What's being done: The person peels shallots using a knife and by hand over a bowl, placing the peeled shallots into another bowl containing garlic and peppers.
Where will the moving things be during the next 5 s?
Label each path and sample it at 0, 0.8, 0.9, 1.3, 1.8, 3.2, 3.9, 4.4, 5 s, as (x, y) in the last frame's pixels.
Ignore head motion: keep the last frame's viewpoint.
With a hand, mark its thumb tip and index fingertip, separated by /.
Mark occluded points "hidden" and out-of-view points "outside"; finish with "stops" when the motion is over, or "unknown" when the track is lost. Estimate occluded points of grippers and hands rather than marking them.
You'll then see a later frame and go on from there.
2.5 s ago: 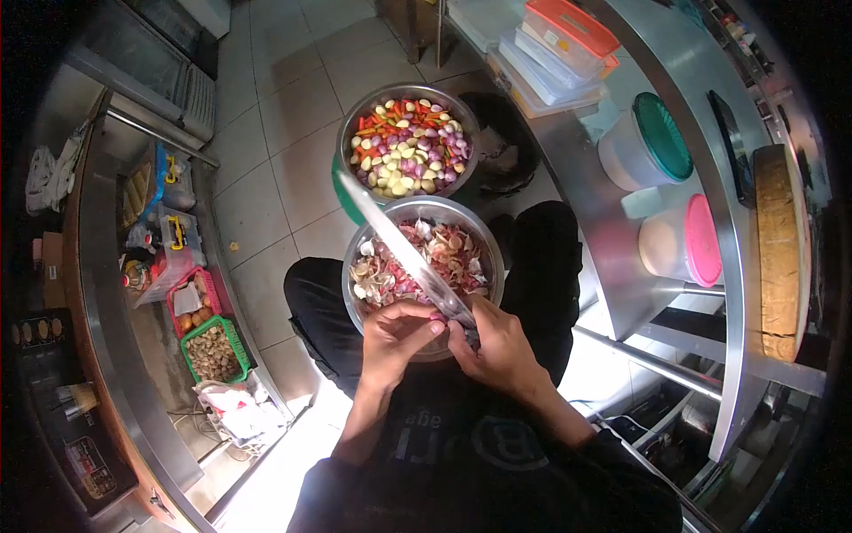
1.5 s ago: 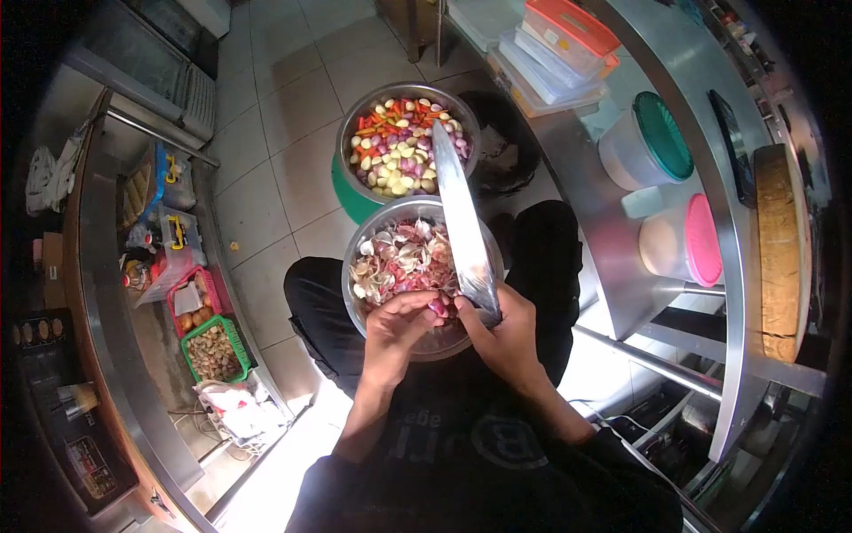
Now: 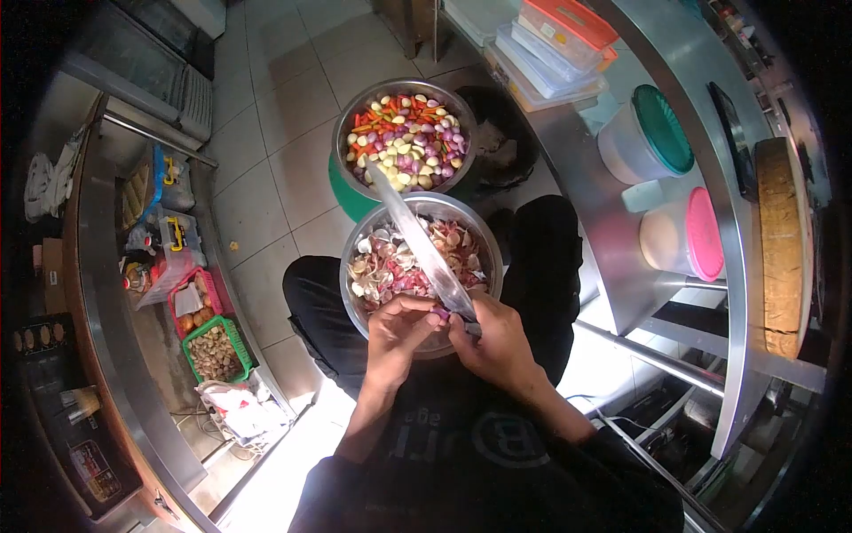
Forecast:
large steel kitchen knife: (422, 249) (436, 238) (433, 238) (420, 246) (428, 241) (431, 238) (403, 255) (412, 253) (436, 234)
small purple shallot: (442, 317) (442, 310) (442, 308) (441, 314) (443, 311) (425, 298) (435, 322) (438, 321) (441, 314)
left hand: (435, 318)/(432, 306) (435, 315)/(439, 298) (435, 316)/(437, 299) (436, 319)/(438, 303) (436, 315)/(438, 298) (415, 302)/(423, 289) (431, 320)/(426, 306) (433, 319)/(430, 305) (434, 317)/(435, 304)

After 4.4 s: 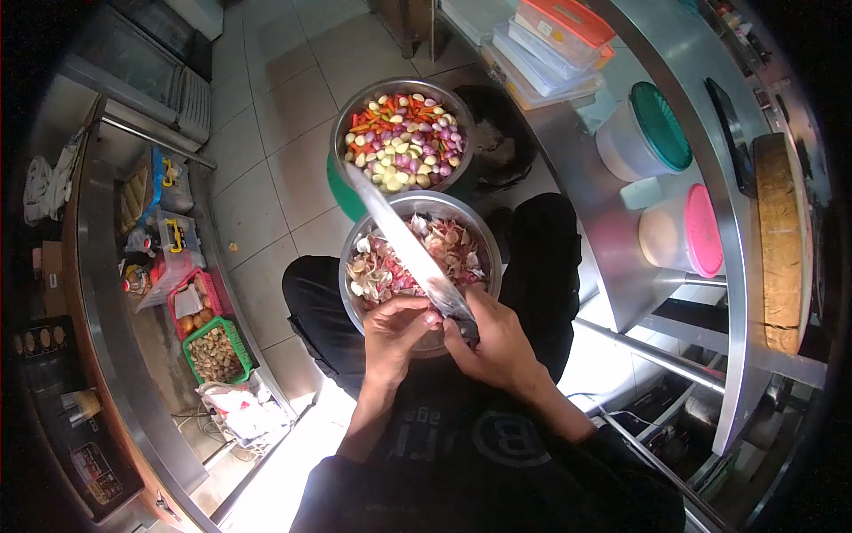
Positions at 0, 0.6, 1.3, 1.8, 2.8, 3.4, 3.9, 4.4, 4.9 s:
large steel kitchen knife: (410, 252) (434, 233) (428, 240) (444, 237) (469, 229) (467, 230) (458, 231) (448, 232) (444, 233)
small purple shallot: (437, 320) (440, 313) (441, 311) (413, 295) hidden hidden hidden hidden hidden
small purple shallot: hidden hidden hidden hidden hidden hidden (426, 289) (441, 296) (444, 300)
left hand: (432, 318)/(429, 303) (433, 316)/(433, 303) (435, 315)/(435, 300) (411, 303)/(412, 288) (423, 307)/(433, 277) (428, 325)/(432, 302) (433, 292)/(434, 281) (433, 298)/(437, 286) (438, 304)/(438, 294)
right hand: (452, 321)/(461, 303) (455, 314)/(462, 298) (454, 314)/(464, 301) (464, 304)/(470, 295) (470, 292)/(477, 281) (469, 293)/(475, 283) (462, 299)/(470, 279) (452, 305)/(461, 286) (452, 307)/(462, 290)

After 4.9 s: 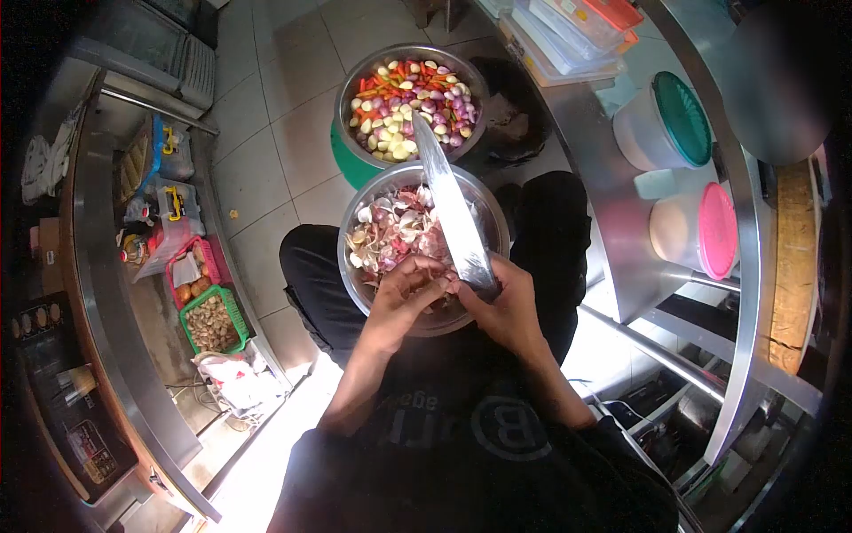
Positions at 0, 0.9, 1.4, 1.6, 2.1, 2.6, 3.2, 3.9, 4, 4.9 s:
large steel kitchen knife: (451, 207) (467, 207) (437, 213) (435, 216) (452, 211) (440, 218) (458, 203) (441, 214) (451, 213) (417, 225)
small purple shallot: (447, 278) (423, 278) (435, 283) (436, 286) (431, 283) (446, 286) (447, 282) (428, 280) (433, 279) (442, 277)
left hand: (441, 282)/(441, 271) (428, 282)/(431, 275) (433, 283)/(435, 275) (438, 287)/(438, 282) (423, 279)/(439, 284) (448, 289)/(445, 282) (446, 285)/(448, 279) (420, 277)/(430, 270) (427, 280)/(436, 274) (442, 283)/(436, 276)
right hand: (456, 286)/(467, 269) (459, 289)/(465, 279) (440, 295)/(458, 271) (448, 295)/(461, 276) (457, 297)/(464, 270) (458, 295)/(474, 284) (462, 291)/(472, 272) (452, 291)/(462, 267) (460, 288)/(469, 267) (447, 297)/(456, 275)

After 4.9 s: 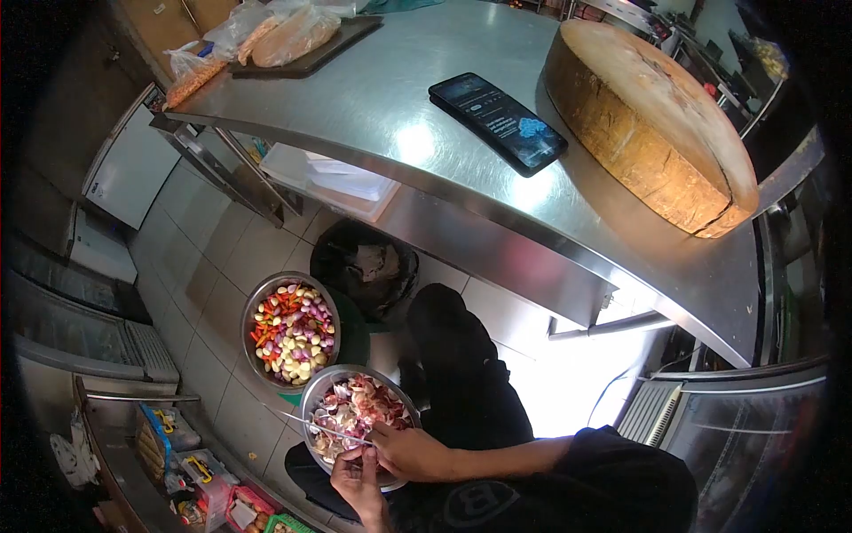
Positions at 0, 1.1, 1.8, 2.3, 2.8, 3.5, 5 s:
large steel kitchen knife: (326, 429) (331, 414) (341, 423) (331, 412) (333, 414) (329, 406) (342, 389)
small purple shallot: (367, 448) (362, 447) (368, 445) (365, 451) (363, 450) (350, 453) (366, 454)
left hand: (370, 452)/(364, 450) (364, 452)/(358, 446) (371, 447)/(363, 444) (367, 452)/(360, 444) (360, 449)/(365, 448) (355, 456)/(344, 445) (371, 462)/(359, 445)
right hand: (378, 459)/(377, 440) (380, 446)/(379, 432) (382, 451)/(377, 428) (377, 450)/(377, 429) (373, 453)/(369, 425) (370, 448)/(368, 429) (373, 445)/(375, 432)

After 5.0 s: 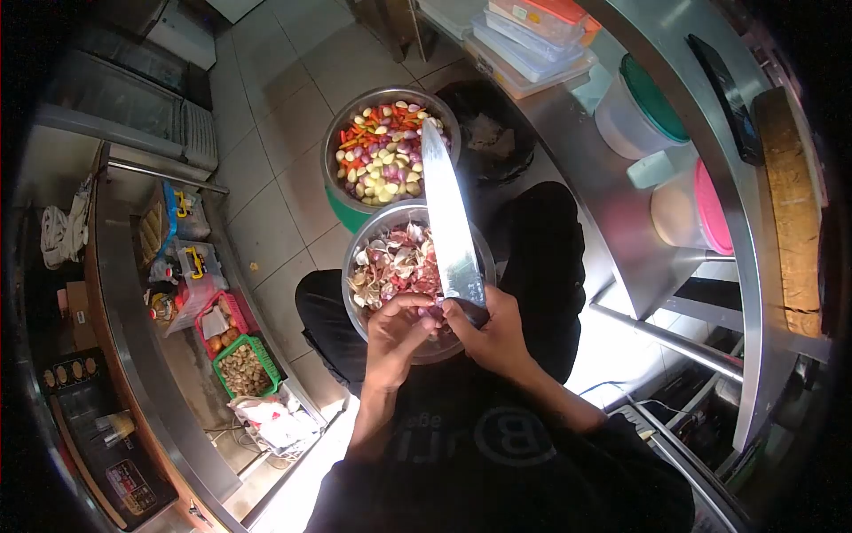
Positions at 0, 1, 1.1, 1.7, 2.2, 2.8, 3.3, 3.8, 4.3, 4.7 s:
large steel kitchen knife: (450, 227) (441, 230) (423, 238) (398, 248) (431, 236) (426, 246) (415, 240) (396, 263) (401, 261) (404, 256)
small purple shallot: (433, 313) (420, 316) (419, 315) (430, 317) (409, 297) hidden hidden hidden hidden hidden
left hand: (433, 325)/(430, 299) (426, 325)/(419, 304) (427, 326)/(418, 306) (429, 328)/(422, 310) (392, 299)/(404, 287) (385, 273)/(399, 245) (418, 314)/(421, 297) (420, 307)/(412, 293) (421, 329)/(415, 326) (428, 325)/(427, 320)
right hand: (450, 306)/(456, 293) (453, 302)/(465, 285) (449, 312)/(453, 283) (444, 319)/(450, 299) (459, 301)/(465, 288) (455, 305)/(461, 295) (430, 312)/(439, 293) (424, 328)/(426, 303) (424, 320)/(427, 293) (428, 317)/(432, 288)

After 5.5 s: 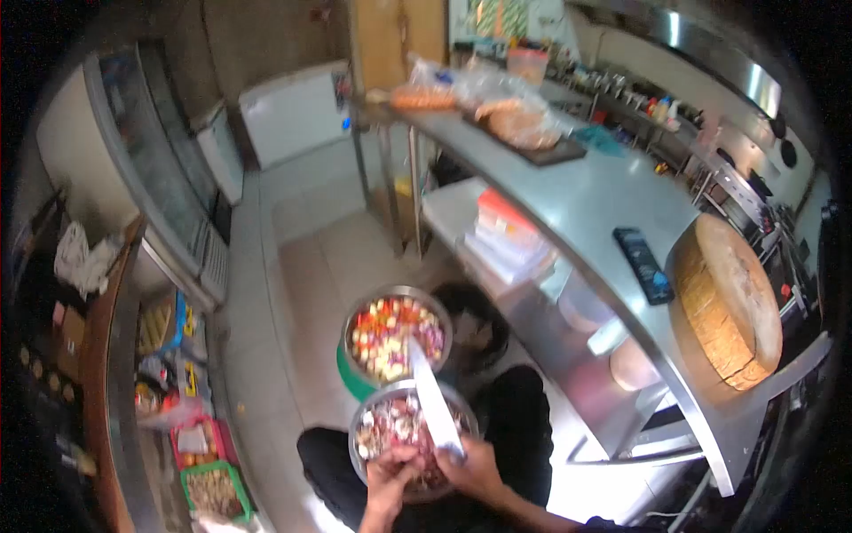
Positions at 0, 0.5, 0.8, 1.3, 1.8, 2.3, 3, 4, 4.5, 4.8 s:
large steel kitchen knife: (435, 406) (415, 404) (402, 411) (421, 404) (416, 405) (436, 398) (453, 388) (408, 409) (413, 407) (425, 401)
left hand: (420, 463)/(416, 452) (411, 457)/(406, 444) (417, 458)/(413, 448) (419, 459)/(417, 449) (424, 462)/(422, 450) (429, 462)/(425, 447) (422, 461)/(425, 451) (424, 462)/(401, 435) (425, 461)/(419, 450) (420, 459)/(420, 450)

